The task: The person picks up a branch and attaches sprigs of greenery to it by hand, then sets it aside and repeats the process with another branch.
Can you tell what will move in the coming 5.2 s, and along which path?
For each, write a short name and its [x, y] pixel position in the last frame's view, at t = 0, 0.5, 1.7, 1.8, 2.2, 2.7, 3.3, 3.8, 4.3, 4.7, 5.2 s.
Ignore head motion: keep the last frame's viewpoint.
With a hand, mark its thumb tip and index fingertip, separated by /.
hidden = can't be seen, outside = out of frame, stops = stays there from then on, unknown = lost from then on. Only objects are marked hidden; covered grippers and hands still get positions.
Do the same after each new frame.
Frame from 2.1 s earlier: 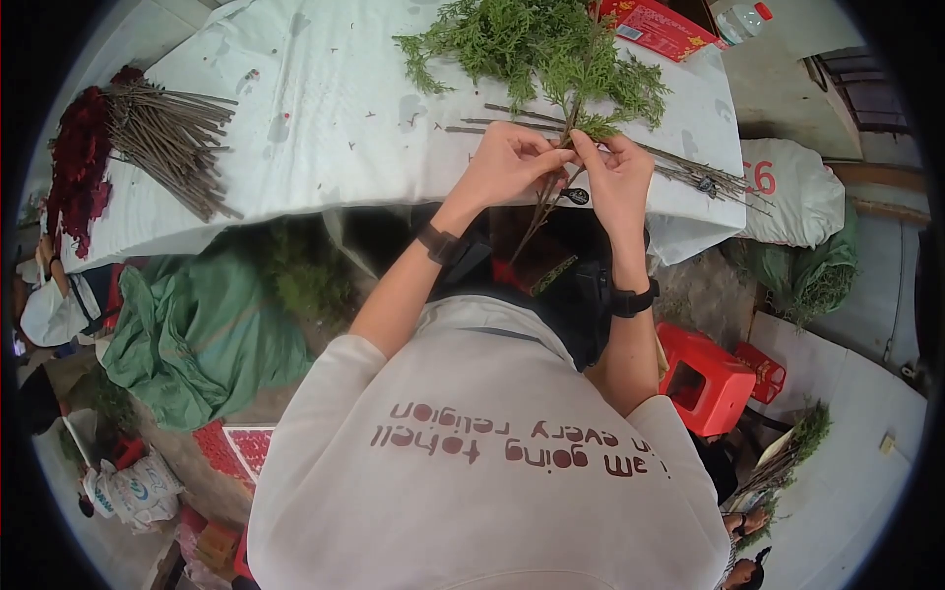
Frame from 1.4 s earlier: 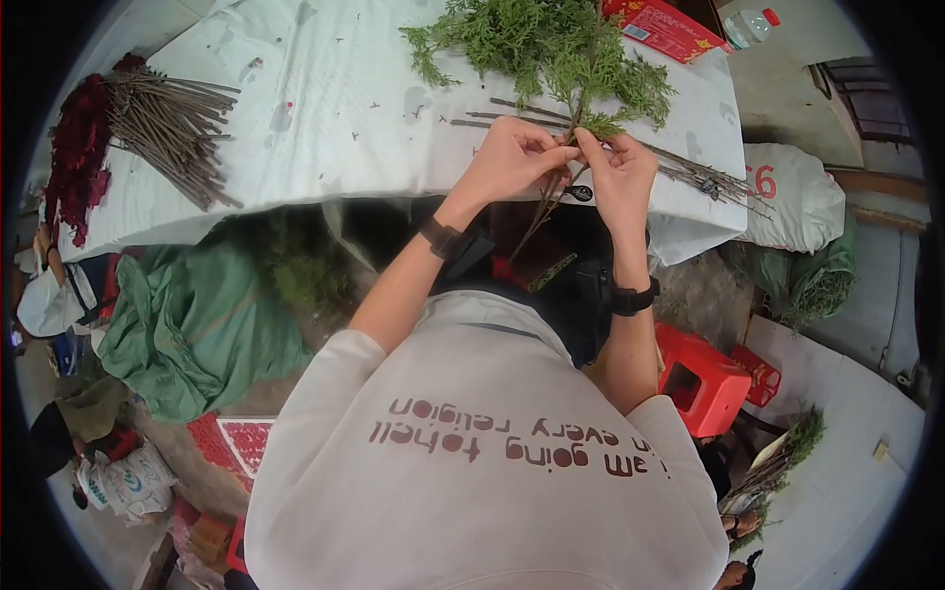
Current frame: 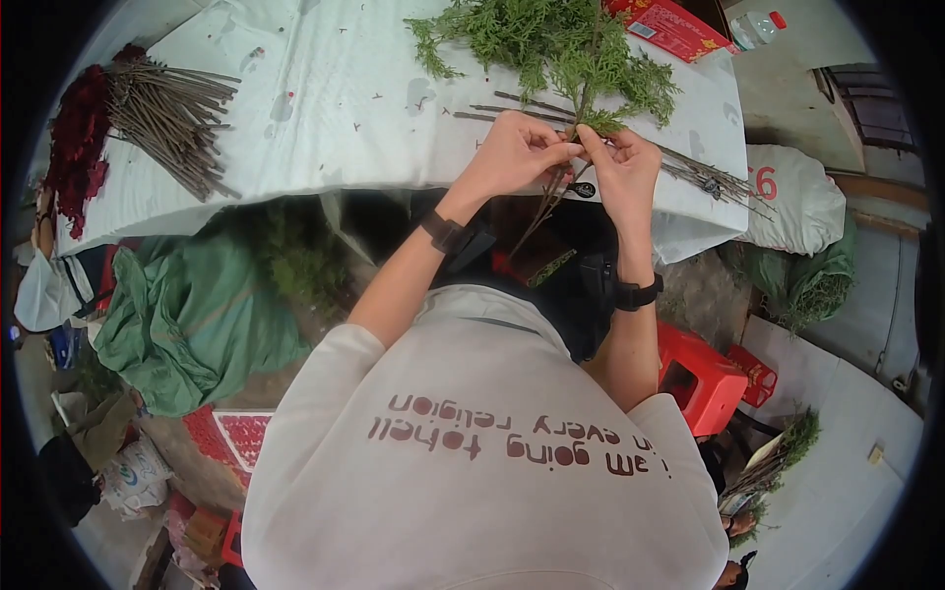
branch with green foliage: [576, 124] [575, 124] [580, 93] [580, 93] [578, 90] [579, 88] [576, 97] [564, 101] [558, 104] stops
small green sprig: hidden hidden hidden hidden [659, 90] [666, 104] [617, 117] [623, 126] stops
right hand: [584, 129]/[580, 130] [582, 132]/[579, 131] [630, 127]/[627, 114] [650, 119]/[657, 107] [659, 102]/[672, 95] [665, 128]/[658, 117] [618, 142]/[617, 137] [612, 145]/[618, 142] [610, 147]/[616, 141] [609, 145]/[612, 135] [614, 144]/[617, 120]

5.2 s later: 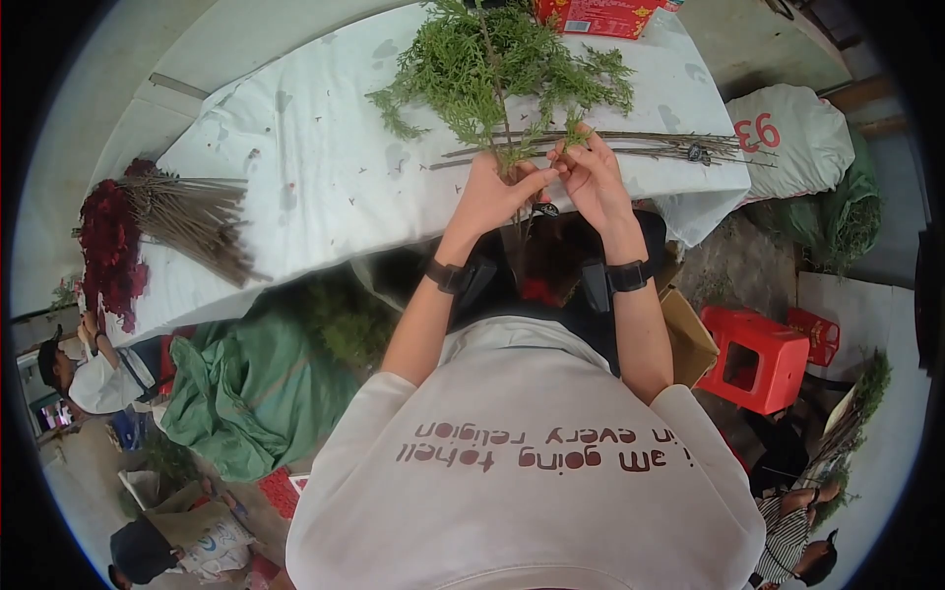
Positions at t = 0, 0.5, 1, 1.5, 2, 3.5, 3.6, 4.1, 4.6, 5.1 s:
small green sprig: [570, 131] [565, 132] [540, 145] [543, 139] [533, 148] [566, 136] [566, 136] [555, 135] stops
right hand: [572, 149]/[570, 125] [576, 147]/[566, 123] [560, 163]/[553, 144] [565, 158]/[561, 143] [554, 167]/[548, 155] [570, 148]/[576, 145] [570, 148]/[575, 146] [558, 151]/[564, 145] [550, 153]/[565, 150] [544, 157]/[578, 158]

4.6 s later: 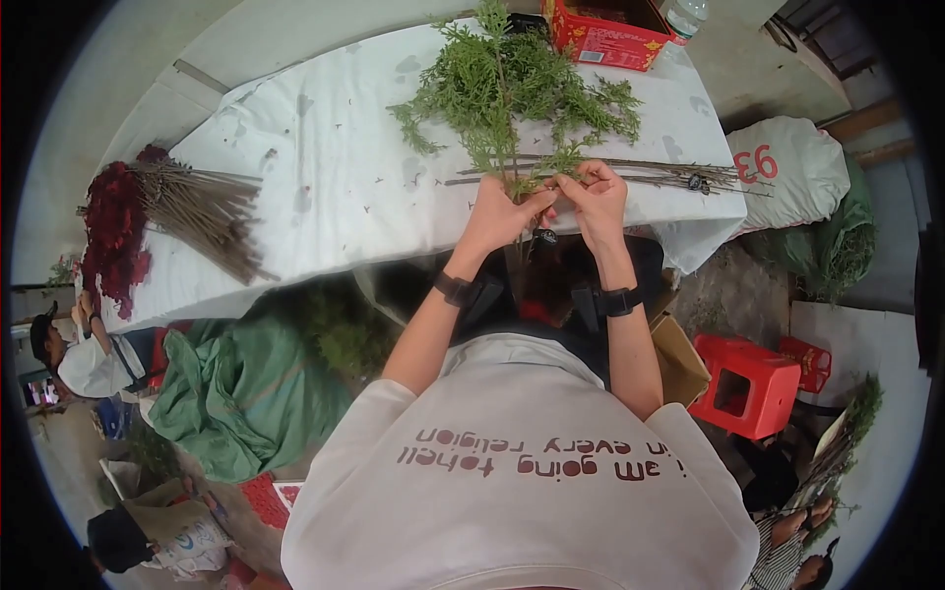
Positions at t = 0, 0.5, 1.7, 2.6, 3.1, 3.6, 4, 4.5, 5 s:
branch with green foliage: [514, 153] [511, 154] [523, 155] [511, 162] [524, 154] [517, 147] [523, 141] stops
green sprig: hidden hidden hidden hidden hidden [617, 102] [617, 107] [638, 91] [651, 55]
right hand: [561, 176]/[575, 174] [556, 180]/[587, 183] [558, 173]/[566, 169] [545, 180]/[554, 178] [556, 178]/[562, 174] [626, 138]/[625, 132] [626, 139]/[627, 131] [682, 100]/[684, 92] [699, 73]/[694, 65]

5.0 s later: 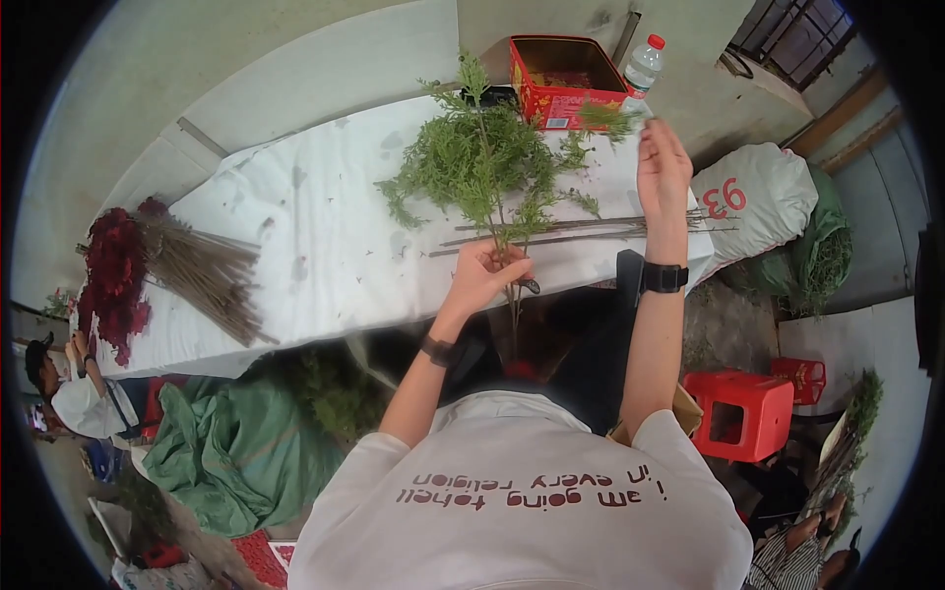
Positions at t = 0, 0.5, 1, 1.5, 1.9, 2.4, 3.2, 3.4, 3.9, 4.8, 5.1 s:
green sprig: [605, 119] [573, 158] hidden hidden hidden hidden hidden hidden hidden hidden hidden
small green sprig: hidden hidden [554, 169] [630, 116] [546, 215] stops
right hand: [650, 129]/[645, 122] [609, 175]/[612, 170] [553, 177]/[549, 161] [649, 122]/[647, 113] [578, 231]/[570, 222] [555, 259]/[551, 249] [556, 240]/[560, 232] [551, 246]/[553, 238] [545, 253]/[548, 247] [547, 247]/[553, 238] [545, 247]/[550, 240]

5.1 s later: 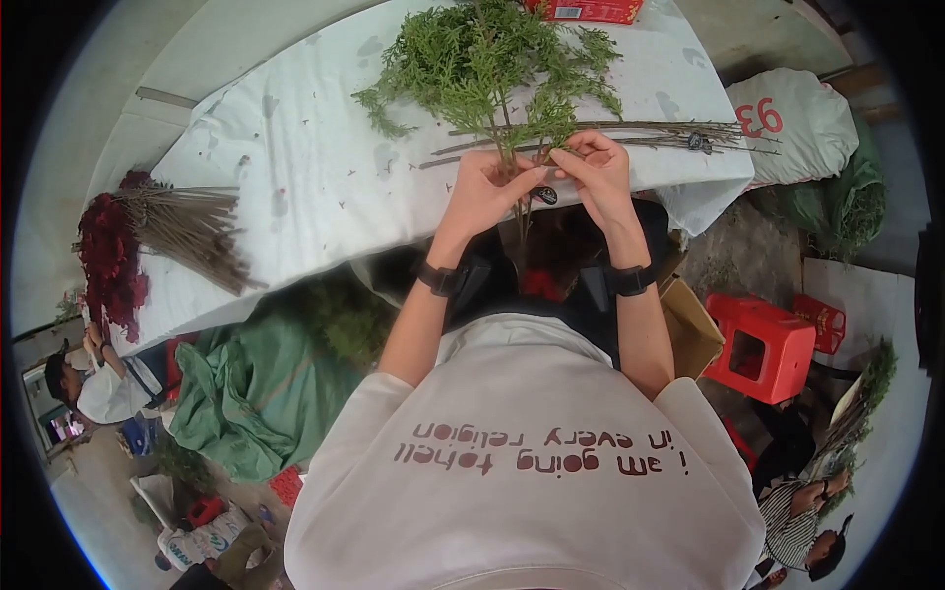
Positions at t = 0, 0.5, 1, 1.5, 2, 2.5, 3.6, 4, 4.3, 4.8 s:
branch with green foliage: [508, 125] [507, 128] [497, 129] [497, 130] [499, 130] [500, 133] [501, 135] [498, 128] [505, 117] [196, 310]
left hand: [541, 172]/[541, 175] [541, 173]/[541, 178] [537, 174]/[540, 179] [536, 175]/[537, 180] [536, 173]/[535, 182] [539, 173]/[536, 182] [535, 176]/[531, 185] [536, 173]/[533, 184] [538, 173]/[538, 182] [234, 298]/[263, 292]
right hand: [558, 153]/[564, 144] [557, 154]/[564, 143] [550, 156]/[563, 149] [550, 155]/[562, 150] [546, 156]/[558, 154] [546, 157]/[561, 154] [542, 160]/[562, 158] [542, 158]/[567, 155] [584, 128]/[569, 146] [579, 126]/[555, 148]

